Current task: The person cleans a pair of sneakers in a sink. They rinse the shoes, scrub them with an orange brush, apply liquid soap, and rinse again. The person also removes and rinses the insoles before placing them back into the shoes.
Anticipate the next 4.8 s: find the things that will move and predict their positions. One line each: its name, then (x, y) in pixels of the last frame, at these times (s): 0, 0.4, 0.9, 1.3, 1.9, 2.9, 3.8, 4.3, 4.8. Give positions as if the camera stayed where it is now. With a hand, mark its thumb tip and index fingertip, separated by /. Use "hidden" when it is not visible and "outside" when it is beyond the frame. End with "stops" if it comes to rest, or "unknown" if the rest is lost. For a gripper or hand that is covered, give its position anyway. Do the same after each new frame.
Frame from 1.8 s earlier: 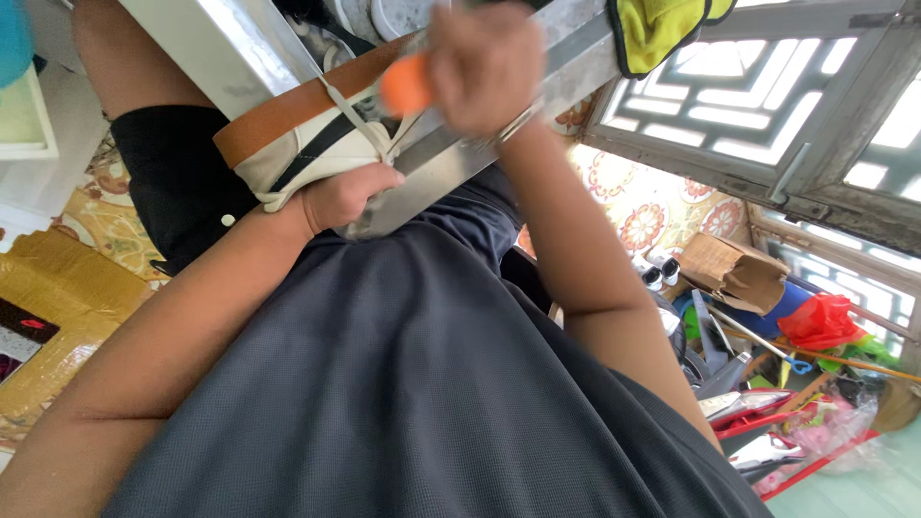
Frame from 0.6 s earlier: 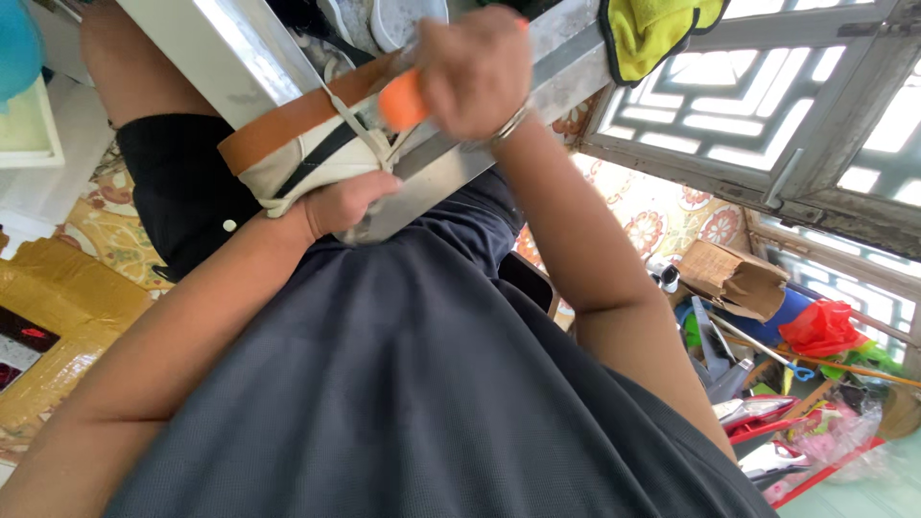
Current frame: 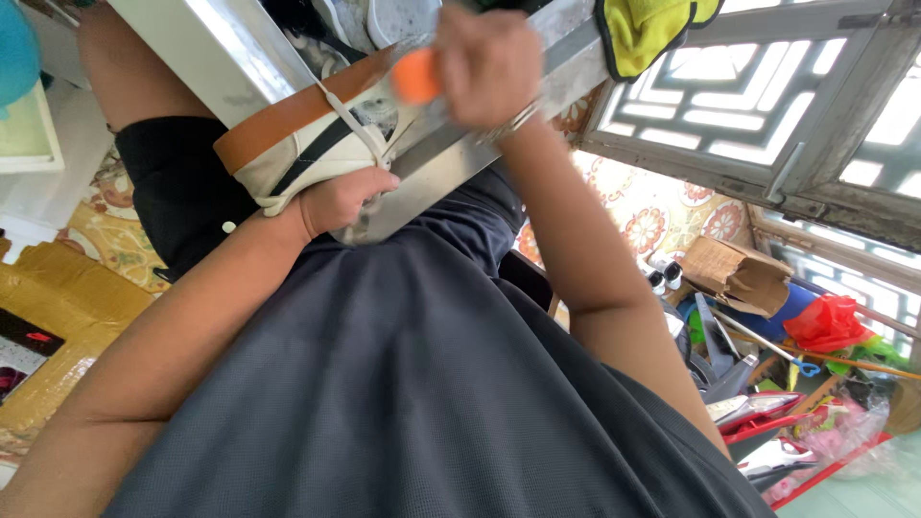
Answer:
white sneaker with brown sole: (331, 129) (340, 110) (355, 117) (362, 134) (364, 122) (390, 88) (364, 81) outside hidden
orange scrub brush: (420, 76) (473, 23) (440, 66) (463, 63) (431, 78) (406, 127) (547, 49) (405, 30) hidden
left hand: (385, 183)/(392, 189) (374, 179)/(388, 180) (370, 185)/(381, 182) (366, 197)/(381, 192) (366, 188)/(382, 184) (297, 89)/(404, 79) (347, 61)/(364, 55) outside unknown
right hand: (451, 40)/(456, 39) outside/(487, 13) (475, 35)/(480, 30) (485, 35)/(485, 26) (467, 55)/(473, 48) (436, 89)/(436, 84) (545, 57)/(532, 58) (416, 102)/(429, 35) outside

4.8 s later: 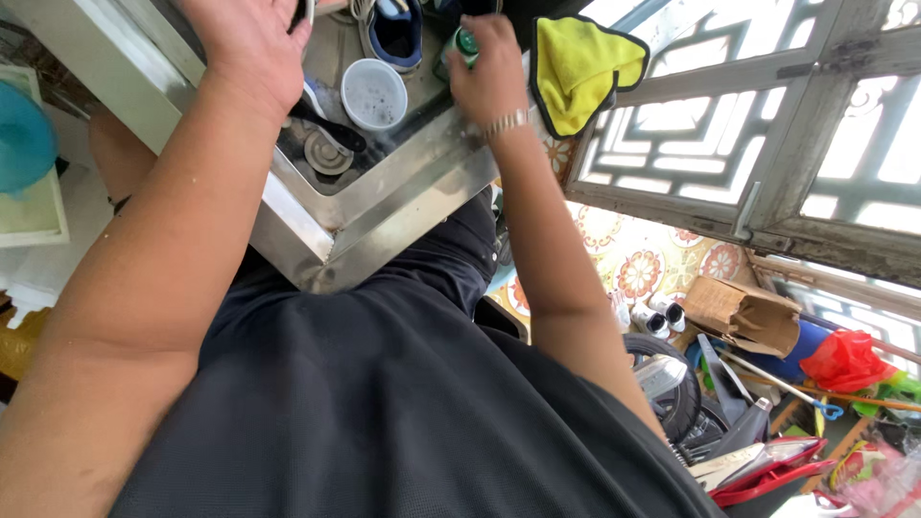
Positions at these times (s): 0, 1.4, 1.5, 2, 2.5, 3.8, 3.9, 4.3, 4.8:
green soap bottle with blue label: (459, 53) (382, 251) (379, 256) (477, 141) (470, 98) (439, 151) (439, 151) (425, 148) (427, 247)
green bottle cap: (466, 40) hidden hidden hidden (281, 141) (397, 120) (400, 119) outside outside
right hand: (451, 57)/(465, 23) (387, 277)/(377, 227) (388, 277)/(381, 228) (458, 162)/(505, 115) (508, 113)/(508, 79) (410, 173)/(433, 116) (409, 174)/(432, 116) (415, 150)/(449, 98) (472, 270)/(400, 234)

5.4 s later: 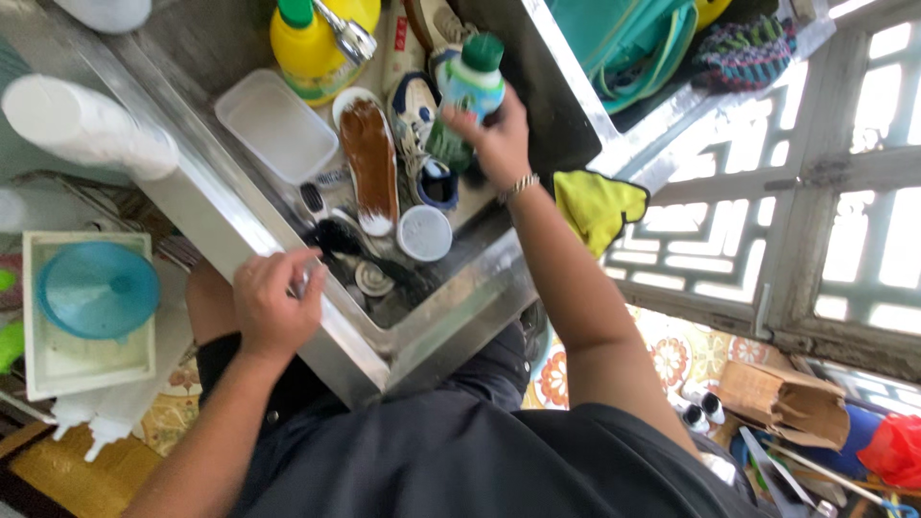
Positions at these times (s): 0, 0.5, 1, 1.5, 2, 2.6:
white sneaker with brown sole: (368, 161) (368, 161) (368, 161) (381, 164) (433, 174) (453, 183)
left hand: (325, 267)/(319, 254) (325, 248)/(320, 252) (329, 241)/(321, 247) (328, 241)/(319, 246) (319, 238)/(310, 247) (313, 241)/(310, 243)

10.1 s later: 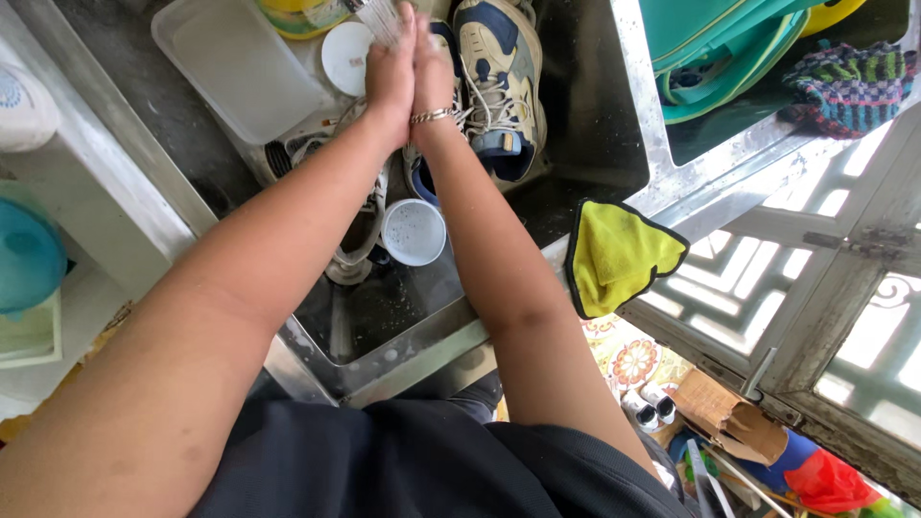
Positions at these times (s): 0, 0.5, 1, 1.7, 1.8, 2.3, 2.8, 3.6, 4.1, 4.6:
left hand: (402, 16)/(425, 33) (425, 46)/(428, 17) (395, 25)/(401, 16) (412, 17)/(439, 21) (419, 20)/(436, 14) (394, 15)/(413, 34) (387, 21)/(420, 20) (424, 20)/(424, 40) unknown
right hand: (429, 24)/(403, 26) (443, 26)/outside (409, 38)/(404, 5) (438, 20)/(424, 28) (433, 19)/(434, 7) (409, 21)/(406, 10) (432, 22)/(415, 31) (438, 27)/(431, 39) (434, 40)/(428, 55) (477, 21)/(480, 38)

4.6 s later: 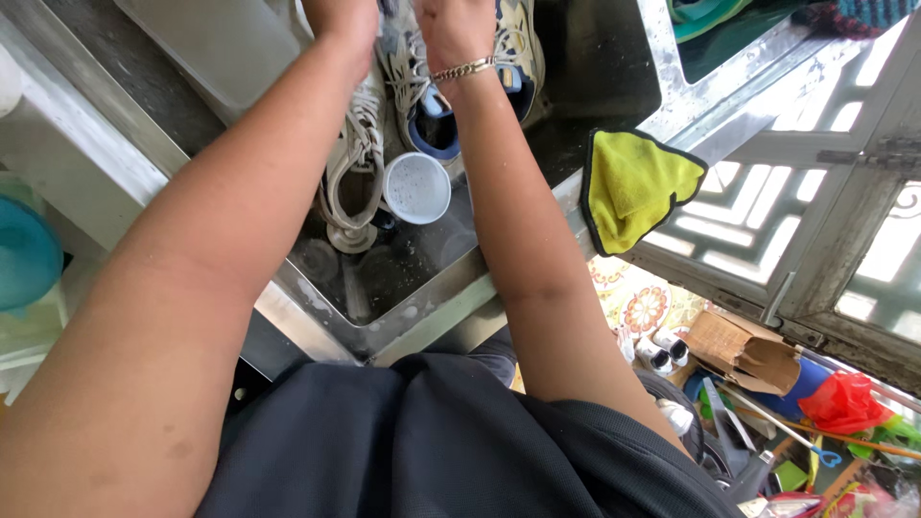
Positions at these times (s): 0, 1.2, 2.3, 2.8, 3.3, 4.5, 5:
right hand: outside (359, 0)/outside outside outside (371, 56)/(388, 55) (496, 389)/(496, 358) outside/(485, 515)

